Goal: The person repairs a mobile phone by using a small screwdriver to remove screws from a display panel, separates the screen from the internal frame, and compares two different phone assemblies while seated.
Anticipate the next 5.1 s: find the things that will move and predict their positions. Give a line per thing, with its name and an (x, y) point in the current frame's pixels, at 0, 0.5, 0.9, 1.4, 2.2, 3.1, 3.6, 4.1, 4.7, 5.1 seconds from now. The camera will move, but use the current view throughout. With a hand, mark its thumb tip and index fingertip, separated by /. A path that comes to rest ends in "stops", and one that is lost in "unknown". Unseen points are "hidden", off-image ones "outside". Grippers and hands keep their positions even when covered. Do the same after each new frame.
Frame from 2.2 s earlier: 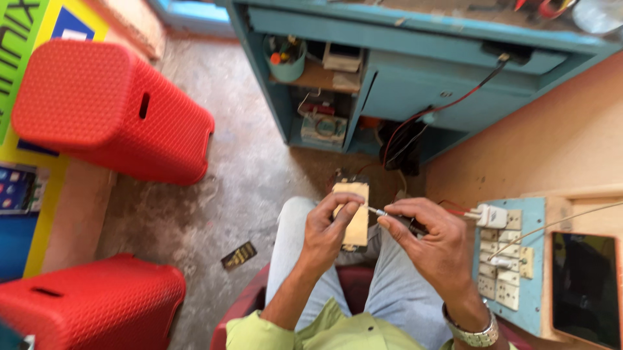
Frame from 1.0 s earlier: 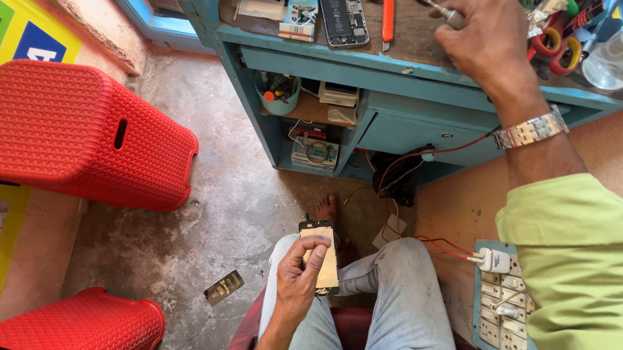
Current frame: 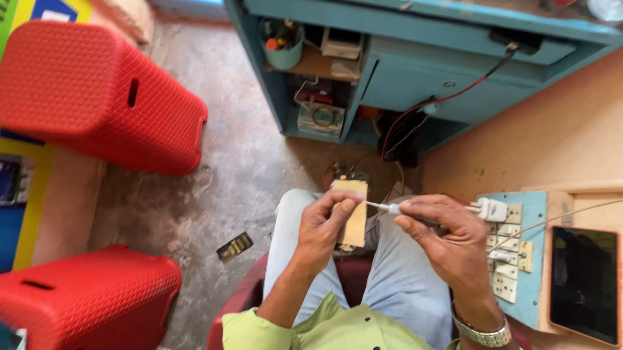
small precision screwdriver: (404, 212) (401, 223) (402, 223) (413, 210) (400, 208) (398, 211) (395, 206) (391, 201) (388, 198) (385, 198)
left hand: (352, 205)/(359, 203) (356, 212)/(364, 209) (359, 214)/(364, 209) (361, 214)/(364, 203) (359, 216)/(363, 204) (352, 221)/(360, 205) (350, 217)/(359, 201) (350, 211)/(356, 200) (348, 209)/(354, 199) (344, 209)/(351, 198)
right hand: (401, 223)/(405, 208) (396, 229)/(399, 214) (396, 227)/(399, 213) (407, 212)/(413, 198) (394, 211)/(398, 198) (387, 211)/(398, 199) (383, 206)/(392, 192) (378, 198)/(385, 187) (373, 197)/(380, 186) (372, 201)/(380, 185)

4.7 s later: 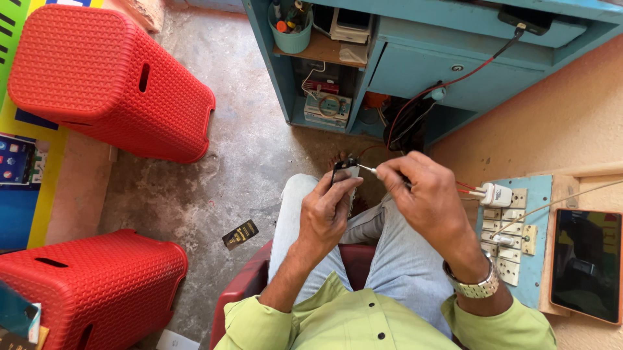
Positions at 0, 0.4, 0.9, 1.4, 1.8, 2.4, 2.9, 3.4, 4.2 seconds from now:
right hand: (377, 175)/(384, 165) (376, 179)/(384, 163) (376, 175)/(384, 161) (377, 174)/(385, 164) (377, 169)/(384, 160) (375, 175)/(382, 156) (375, 172)/(381, 162) (374, 170)/(380, 158) (387, 166)/(391, 159)

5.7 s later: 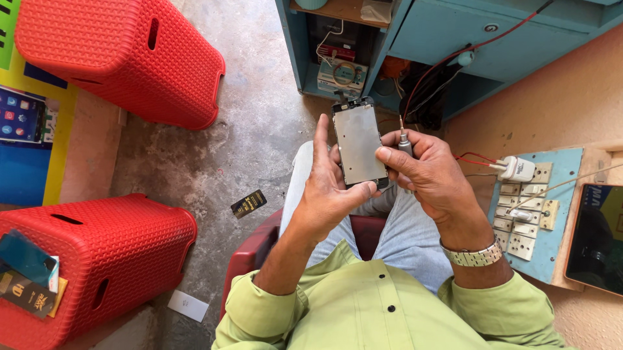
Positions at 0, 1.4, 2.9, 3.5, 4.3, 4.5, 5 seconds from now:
phone display panel with metal backing: (358, 144) (352, 146) (353, 141) (361, 147) (364, 144) (364, 132) (364, 107)
small precision screwdriver: (405, 148) (400, 164) (403, 161) (405, 158) (407, 155) (435, 118) outside
left hand: (370, 186)/(321, 115) (365, 178)/(320, 117) (358, 182)/(319, 116) (357, 175)/(332, 122) (352, 140)/(355, 123) (351, 125)/(354, 111) (351, 99)/(354, 86)
right hand: (385, 152)/(383, 145) (377, 176)/(377, 153) (382, 177)/(381, 147) (387, 162)/(385, 152) (389, 161)/(386, 156) (416, 124)/(409, 111) outside

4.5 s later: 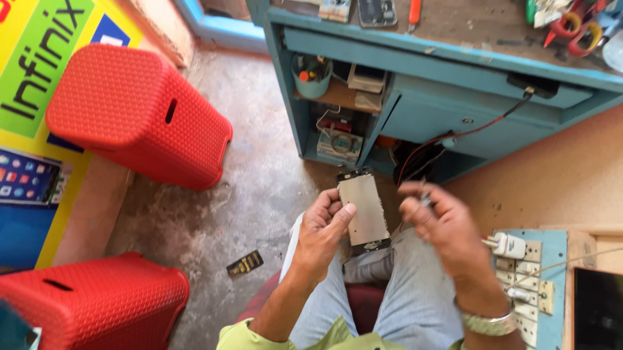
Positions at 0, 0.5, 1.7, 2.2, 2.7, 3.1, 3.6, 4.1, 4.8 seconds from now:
phone display panel with metal backing: (363, 212) (362, 189) (356, 202) (352, 232) (354, 262) (363, 272) (368, 286) (370, 284) (374, 279)
small precision screwdriver: (426, 201) (427, 58) hidden (450, 160) (458, 264) (473, 285) (476, 321) (467, 312) (470, 313)
black phone screen with home button: hidden hidden hidden (400, 138) (411, 235) (424, 252) (431, 287) (425, 281) (424, 278)
left hand: (351, 206)/(354, 192) (351, 183)/(353, 170) (346, 196)/(350, 184) (346, 226)/(348, 210) (349, 256)/(349, 232) (360, 267)/(358, 237) (362, 283)/(366, 273) (363, 280)/(368, 272) (369, 277)/(372, 268)
right hand: (410, 206)/(403, 193) (403, 54)/(405, 56) outside (425, 158)/(422, 137) (432, 260)/(432, 233) (445, 277)/(447, 251) (449, 314)/(451, 287) (442, 308)/(445, 281) (443, 305)/(448, 280)

